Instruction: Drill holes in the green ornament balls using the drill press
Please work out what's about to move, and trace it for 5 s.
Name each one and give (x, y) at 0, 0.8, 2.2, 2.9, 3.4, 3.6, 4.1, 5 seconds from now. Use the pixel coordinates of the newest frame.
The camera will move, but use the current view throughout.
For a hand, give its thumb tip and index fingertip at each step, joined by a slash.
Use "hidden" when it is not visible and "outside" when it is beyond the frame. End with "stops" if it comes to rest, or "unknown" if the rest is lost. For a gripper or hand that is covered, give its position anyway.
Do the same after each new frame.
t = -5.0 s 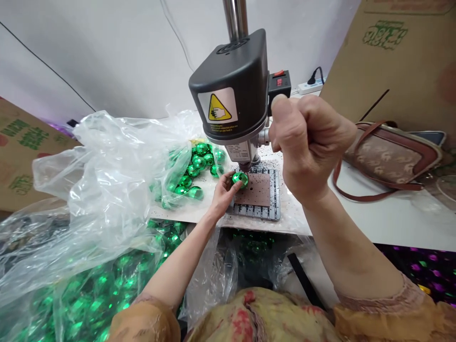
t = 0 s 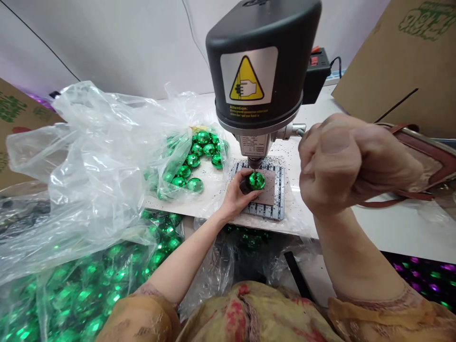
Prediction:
green faceted ornament ball: (195, 184) (195, 184) (195, 184) (216, 175) (249, 179) (252, 179) (257, 181) (256, 182)
left hand: (264, 189)/(253, 173) (262, 190)/(253, 173) (212, 202)/(222, 199) (212, 174)/(209, 163) (253, 183)/(244, 170) (257, 186)/(248, 170) (263, 190)/(253, 172) (263, 190)/(253, 173)
right hand: (311, 127)/(328, 174) (299, 169)/(318, 193) unknown

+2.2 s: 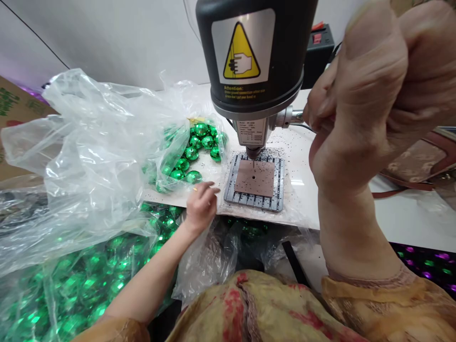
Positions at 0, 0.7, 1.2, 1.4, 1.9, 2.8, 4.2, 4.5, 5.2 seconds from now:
drill press feed lever: (301, 116) (299, 112) (307, 108) (306, 107) (303, 109) (299, 124) (300, 122) (300, 115) (302, 107)
green faceted ornament ball: (194, 177) (213, 166) (246, 170) (250, 170) (255, 173) (254, 174) hidden hidden hidden
left hand: (210, 194)/(220, 191) (209, 165)/(206, 154) (251, 175)/(242, 162) (255, 177)/(246, 162) (261, 181)/(251, 164) (261, 182)/(251, 165) (254, 259)/(250, 232) unknown

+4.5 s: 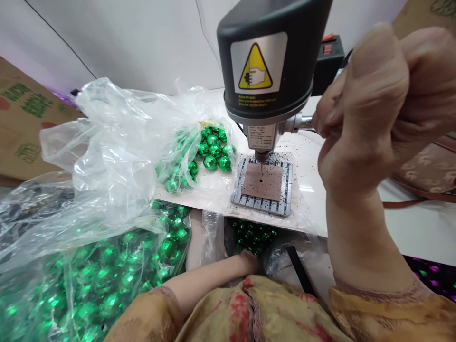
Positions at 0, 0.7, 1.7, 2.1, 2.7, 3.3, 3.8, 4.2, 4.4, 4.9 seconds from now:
drill press feed lever: (309, 122) (312, 114) (319, 111) (316, 112) (310, 130) (310, 136) (313, 124) (308, 119) (310, 118) (313, 115)
green faceted ornament ball: (224, 163) (224, 160) (261, 173) (263, 173) (261, 174) (262, 175) (262, 238) hidden hidden hidden
green faceted ornament ball: (210, 162) (210, 162) (210, 162) (210, 162) (210, 162) (210, 162) (210, 162) (210, 162) (204, 155) (230, 156)

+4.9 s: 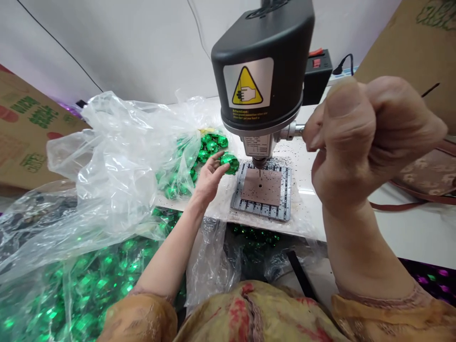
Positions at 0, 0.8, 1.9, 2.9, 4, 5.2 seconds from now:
green faceted ornament ball: (229, 163) (260, 176) (261, 180) (261, 181) hidden hidden
green faceted ornament ball: (227, 159) (227, 159) (227, 159) (227, 159) (228, 163) (263, 176)
left hand: (227, 162)/(225, 152) (262, 183)/(255, 168) (267, 192)/(259, 174) (268, 191)/(258, 174) (227, 171)/(232, 160) (260, 179)/(254, 170)
right hand: (337, 88)/(344, 149) (332, 100)/(345, 156) (308, 149)/(330, 182) unknown

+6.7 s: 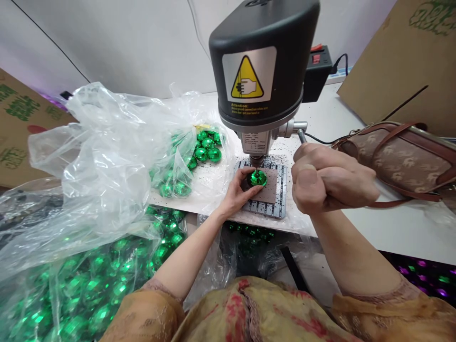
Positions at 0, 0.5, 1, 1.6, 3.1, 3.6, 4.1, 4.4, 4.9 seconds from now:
drill press feed lever: (302, 138) (303, 129) (305, 130) (305, 124) (307, 126) (302, 136) (301, 126) stops
green faceted ornament ball: (214, 155) (214, 155) (214, 155) (214, 149) (262, 177) (258, 177) (259, 178) (257, 179) (243, 185)
left hand: (263, 186)/(255, 172) (263, 193)/(254, 180) (250, 245)/(261, 242) (218, 150)/(213, 143) (263, 187)/(255, 172) (263, 187)/(255, 172) (263, 188)/(254, 171) (262, 188)/(254, 171) (253, 188)/(240, 177)
right hand: (298, 166)/(316, 189) (336, 68)/(348, 144) unknown

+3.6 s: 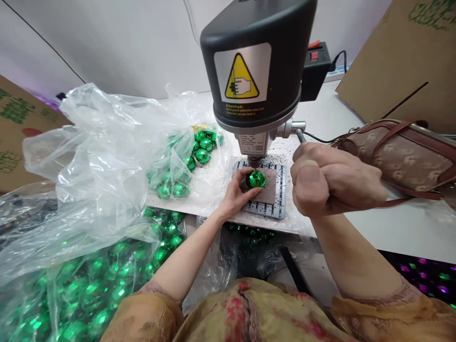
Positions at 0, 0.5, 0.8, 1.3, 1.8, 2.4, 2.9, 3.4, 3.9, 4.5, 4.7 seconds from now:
drill press feed lever: (301, 137) (300, 127) (305, 124) (303, 125) (301, 127) (307, 131) (303, 125) (309, 121) (315, 119) (309, 121) (303, 124)
green faceted ornament ball: (256, 180) (257, 180) (255, 182) (240, 188) (235, 212) (253, 239) hidden hidden hidden hidden hidden
green faceted ornament ball: (203, 156) (203, 156) (203, 156) (203, 156) (203, 156) (203, 156) (201, 157) (217, 156) (251, 175) (260, 179) (259, 179)
left hand: (262, 188)/(253, 172) (262, 188)/(253, 171) (261, 189)/(253, 171) (252, 189)/(239, 178) (254, 207)/(242, 196) (258, 246)/(260, 236) (215, 164)/(219, 159) (223, 158)/(216, 148) (252, 179)/(246, 163) (264, 188)/(254, 168) (264, 188)/(255, 170)
right hand: (303, 162)/(326, 192) (331, 95)/(349, 158) unknown

